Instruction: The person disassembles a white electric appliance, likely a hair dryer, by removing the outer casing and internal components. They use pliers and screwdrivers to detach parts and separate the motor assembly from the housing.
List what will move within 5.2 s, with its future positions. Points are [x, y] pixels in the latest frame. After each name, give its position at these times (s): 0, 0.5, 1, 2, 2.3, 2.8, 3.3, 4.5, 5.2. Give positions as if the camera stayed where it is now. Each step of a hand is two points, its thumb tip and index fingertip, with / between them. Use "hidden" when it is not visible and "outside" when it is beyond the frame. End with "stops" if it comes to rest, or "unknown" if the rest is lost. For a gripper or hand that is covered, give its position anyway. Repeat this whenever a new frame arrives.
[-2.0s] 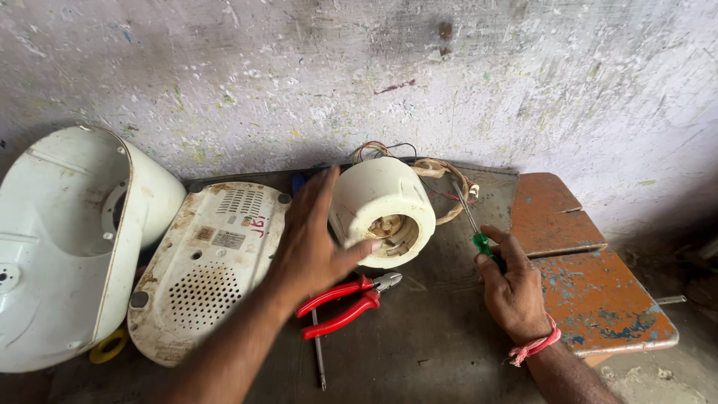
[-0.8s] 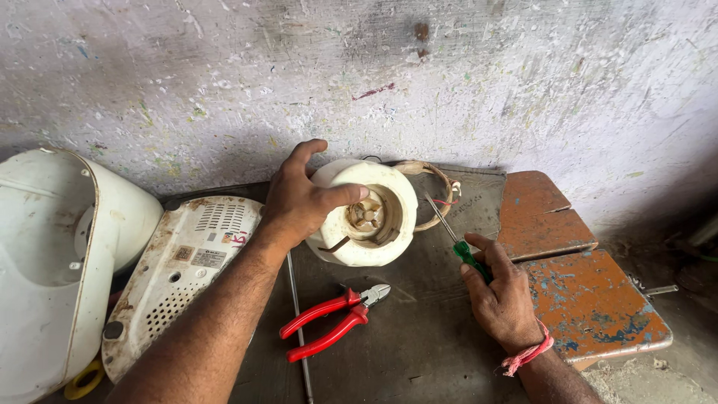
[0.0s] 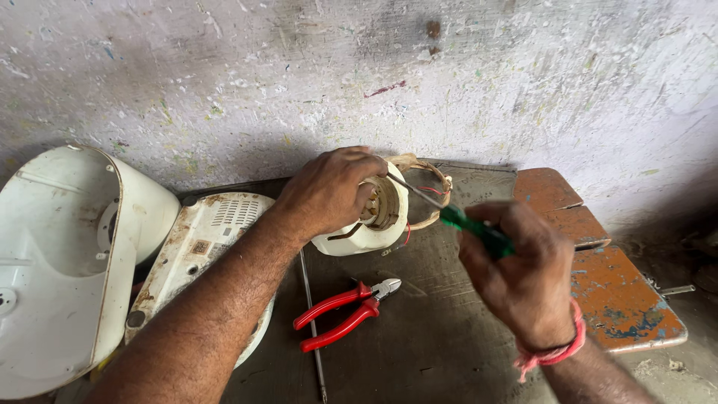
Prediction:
green-handled screwdriver: [454, 217] [425, 174] [391, 132] [391, 139] [398, 146] [396, 155] [391, 151] [386, 160] [390, 161]
red-handled cutting pliers: [352, 307] [352, 307] [352, 307] [352, 307] [352, 307] [352, 307] [349, 309] [439, 261] [472, 269]
left hand: [369, 186]/[383, 163] [385, 185]/[383, 159] [374, 172]/[375, 168] [394, 165]/[390, 161] [396, 179]/[389, 173] [391, 187]/[381, 178] [387, 184]/[381, 175] [386, 193]/[380, 184] [386, 193]/[380, 185]
right hand: [469, 229]/[475, 216] [417, 194]/[439, 153] [360, 253]/[400, 175] [355, 259]/[396, 172] [353, 261]/[394, 173] [355, 261]/[399, 172] [376, 292]/[380, 269] [428, 279]/[433, 255] [457, 233]/[449, 210]

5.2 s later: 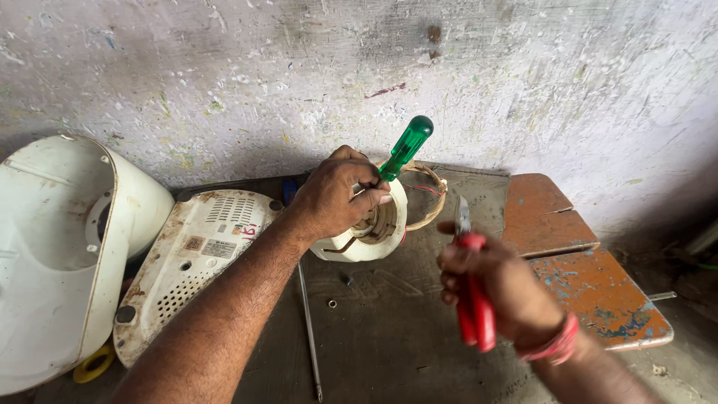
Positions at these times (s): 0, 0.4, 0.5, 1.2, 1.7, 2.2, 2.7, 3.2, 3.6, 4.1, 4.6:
green-handled screwdriver: [392, 167] [391, 170] [391, 170] [379, 182] [384, 167] [386, 169] [424, 256] [407, 278] [407, 277] [405, 279] [401, 298]
red-handled cutting pliers: [472, 275] [501, 160] [553, 89] [474, 166] [473, 223] [461, 255] stops
left hand: [387, 199]/[381, 190] [387, 201]/[381, 194] [387, 200]/[381, 193] [387, 208]/[381, 197] [385, 202]/[379, 196] [385, 205]/[377, 194] [369, 208]/[372, 167] [371, 208]/[360, 169] [370, 205]/[358, 165] [372, 202]/[356, 166] [373, 212]/[359, 165]
right hand: [457, 240]/[448, 217] [476, 205]/[498, 103] [505, 170]/[538, 74] [469, 184]/[450, 130] [459, 243]/[466, 201] [406, 180]/[392, 140] [436, 274]/[423, 243] [424, 307]/[411, 276] [417, 300]/[410, 269] [396, 291]/[388, 260] [392, 314]/[390, 274]

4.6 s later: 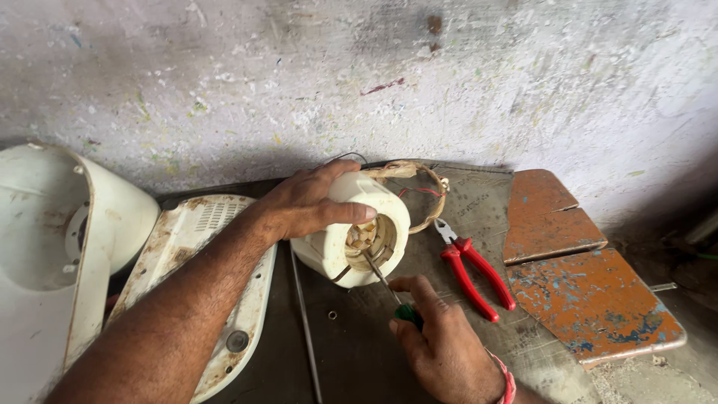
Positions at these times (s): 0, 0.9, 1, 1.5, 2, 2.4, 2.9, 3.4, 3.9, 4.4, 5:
green-handled screwdriver: [403, 307] [395, 325] [394, 325] [432, 232] [413, 200] [399, 200] [393, 198] [388, 195] [434, 244] [423, 286] [415, 285]
left hand: [369, 217]/[352, 165] [369, 227]/[350, 171] [368, 229]/[351, 172] [369, 211]/[351, 169] [368, 208]/[350, 169] [365, 212]/[349, 172] [361, 217]/[350, 176] [358, 214]/[350, 178] [359, 208]/[351, 170] stops
right hand: [395, 326]/[390, 282] [385, 337]/[395, 316] [385, 333]/[395, 311] [444, 261]/[433, 227] [441, 214]/[415, 186] [435, 204]/[434, 174] [427, 185]/[425, 165] [421, 173]/[411, 160] [444, 260]/[434, 228] [427, 304]/[423, 278] [422, 309]/[422, 289]

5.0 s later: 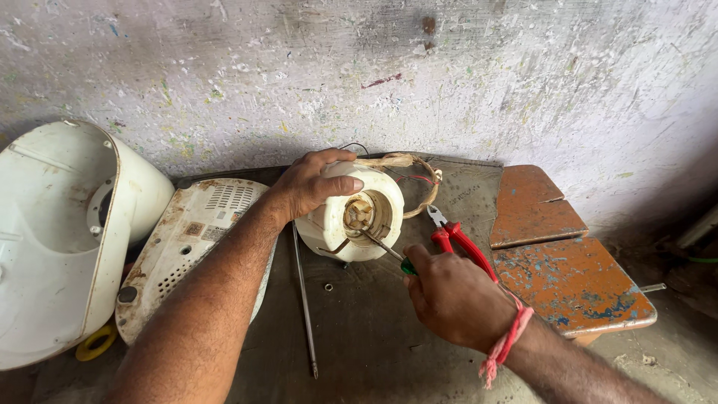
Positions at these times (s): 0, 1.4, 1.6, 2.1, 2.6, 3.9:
green-handled screwdriver: [406, 264] [396, 288] [396, 293] [408, 279] [426, 268] [434, 282]
left hand: [355, 188]/[352, 158] [364, 195]/[360, 163] [365, 197]/[359, 162] [366, 193]/[356, 162] [380, 201]/[355, 162] [347, 226]/[335, 178]
right hand: [411, 282]/[412, 266] [379, 299]/[393, 294] [379, 301]/[393, 295] [393, 293]/[408, 287] [410, 258]/[411, 227] [396, 226]/[399, 207]

